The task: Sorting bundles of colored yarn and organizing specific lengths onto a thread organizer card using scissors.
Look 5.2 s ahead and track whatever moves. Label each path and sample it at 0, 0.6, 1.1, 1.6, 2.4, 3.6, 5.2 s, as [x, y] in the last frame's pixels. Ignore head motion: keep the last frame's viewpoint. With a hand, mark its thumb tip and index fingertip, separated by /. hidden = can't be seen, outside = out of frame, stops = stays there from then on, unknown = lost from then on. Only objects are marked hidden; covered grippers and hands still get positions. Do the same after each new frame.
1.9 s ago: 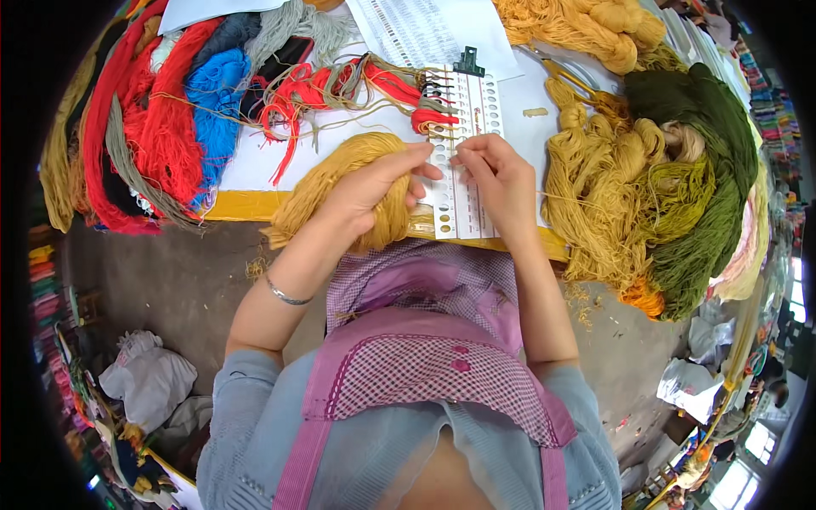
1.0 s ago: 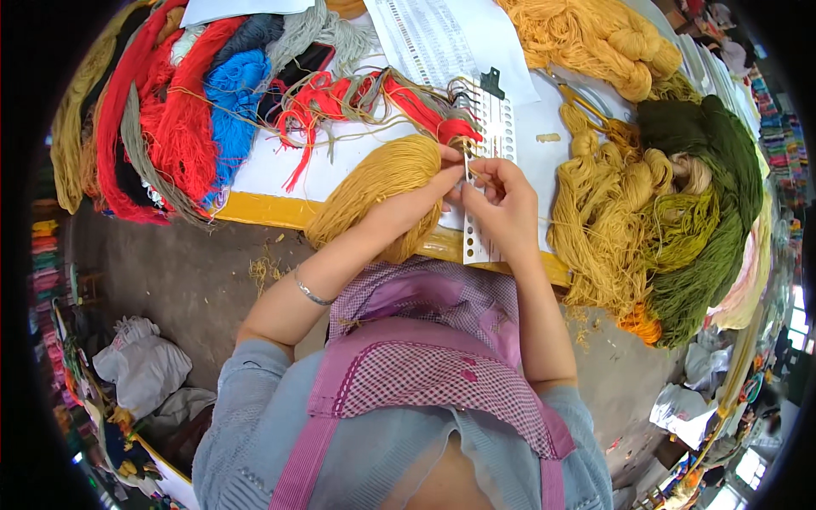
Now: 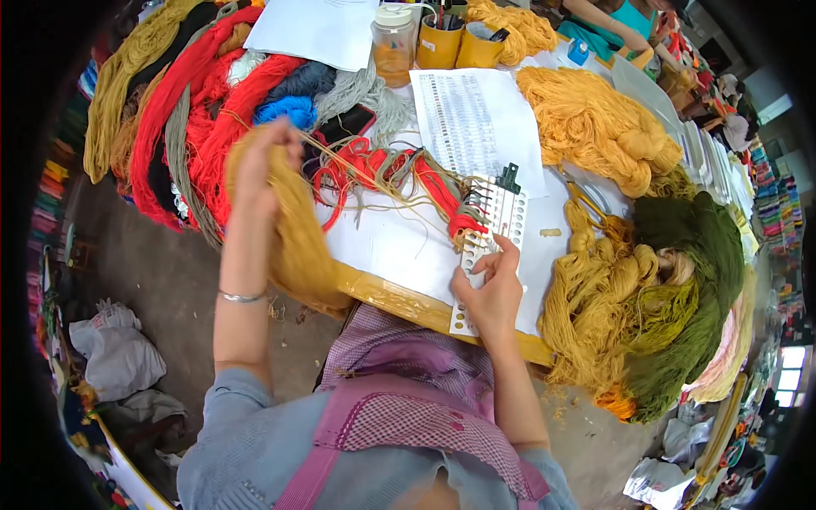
mustard yellow yarn skein: [291, 223] [383, 261] [384, 249] [346, 233] [415, 256] [289, 232] [413, 365]
white thread organizer card: [490, 249] [495, 266] [495, 266] [495, 266] [496, 259] [488, 253] [499, 247]
left hand: [281, 126]/[290, 128] [438, 250]/[472, 235] [433, 239]/[460, 231] [359, 180]/[390, 170] [484, 263]/[489, 250] [294, 151]/[300, 154] [404, 344]/[432, 324]
right hand: [461, 273]/[497, 241] [451, 264]/[446, 260] [526, 272]/[523, 276] [718, 346]/[719, 346] [486, 271]/[497, 260] [477, 272]/[500, 248] [448, 399]/[429, 353]

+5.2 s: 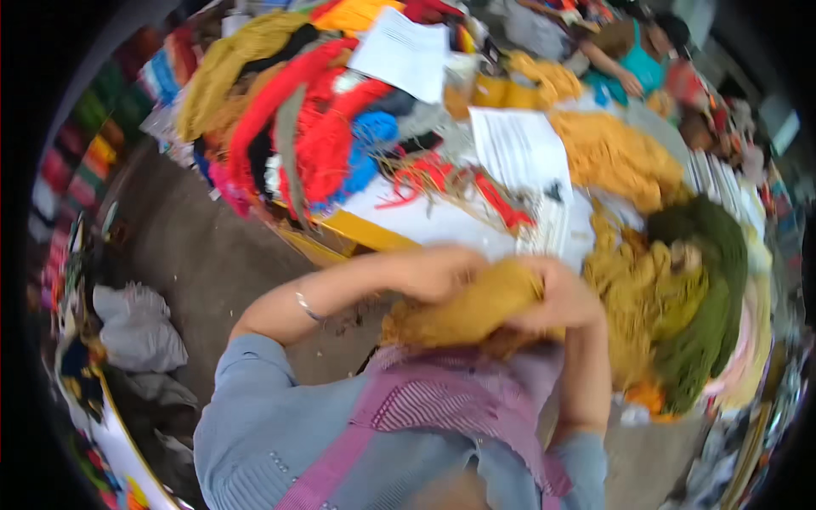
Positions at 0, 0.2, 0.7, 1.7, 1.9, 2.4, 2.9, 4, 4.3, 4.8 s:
mustard yellow yarn skein: [474, 306] [488, 274] [475, 283] [485, 247] [457, 217] [446, 282] [489, 291] [622, 273] [712, 273] [792, 181]
knotted golden yarn bundle: [622, 291] [622, 291] [622, 291] [622, 291] [622, 291] [622, 291] [622, 291] [622, 291] [683, 236] [766, 179]
left hand: [466, 294]/[488, 283] [492, 220]/[502, 241] [472, 301]/[486, 310] [473, 282]/[466, 319] [495, 196]/[518, 245] [438, 300]/[438, 263] [473, 296]/[480, 279] [632, 253]/[634, 248] [684, 283]/[688, 235] [521, 253]/[531, 248]
right hand: [507, 323]/[491, 285] [506, 288]/[492, 262] [506, 295]/[492, 271] [523, 248]/[509, 227] [505, 339]/[445, 323] [452, 268]/[446, 228] [506, 297]/[502, 287] [619, 295]/[652, 258] [640, 292]/[684, 266] unknown

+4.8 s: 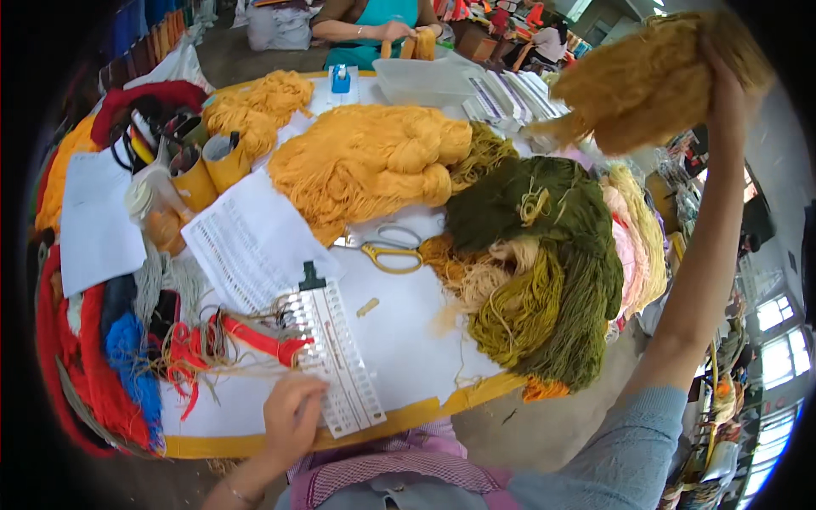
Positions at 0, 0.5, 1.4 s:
mustard yellow yarn skein: [657, 83] [566, 121] hidden
knotted golden yarn bundle: [612, 96] [561, 111] hidden
right hand: [735, 45]/[718, 35] [552, 138]/[560, 127] [531, 376]/[522, 340]

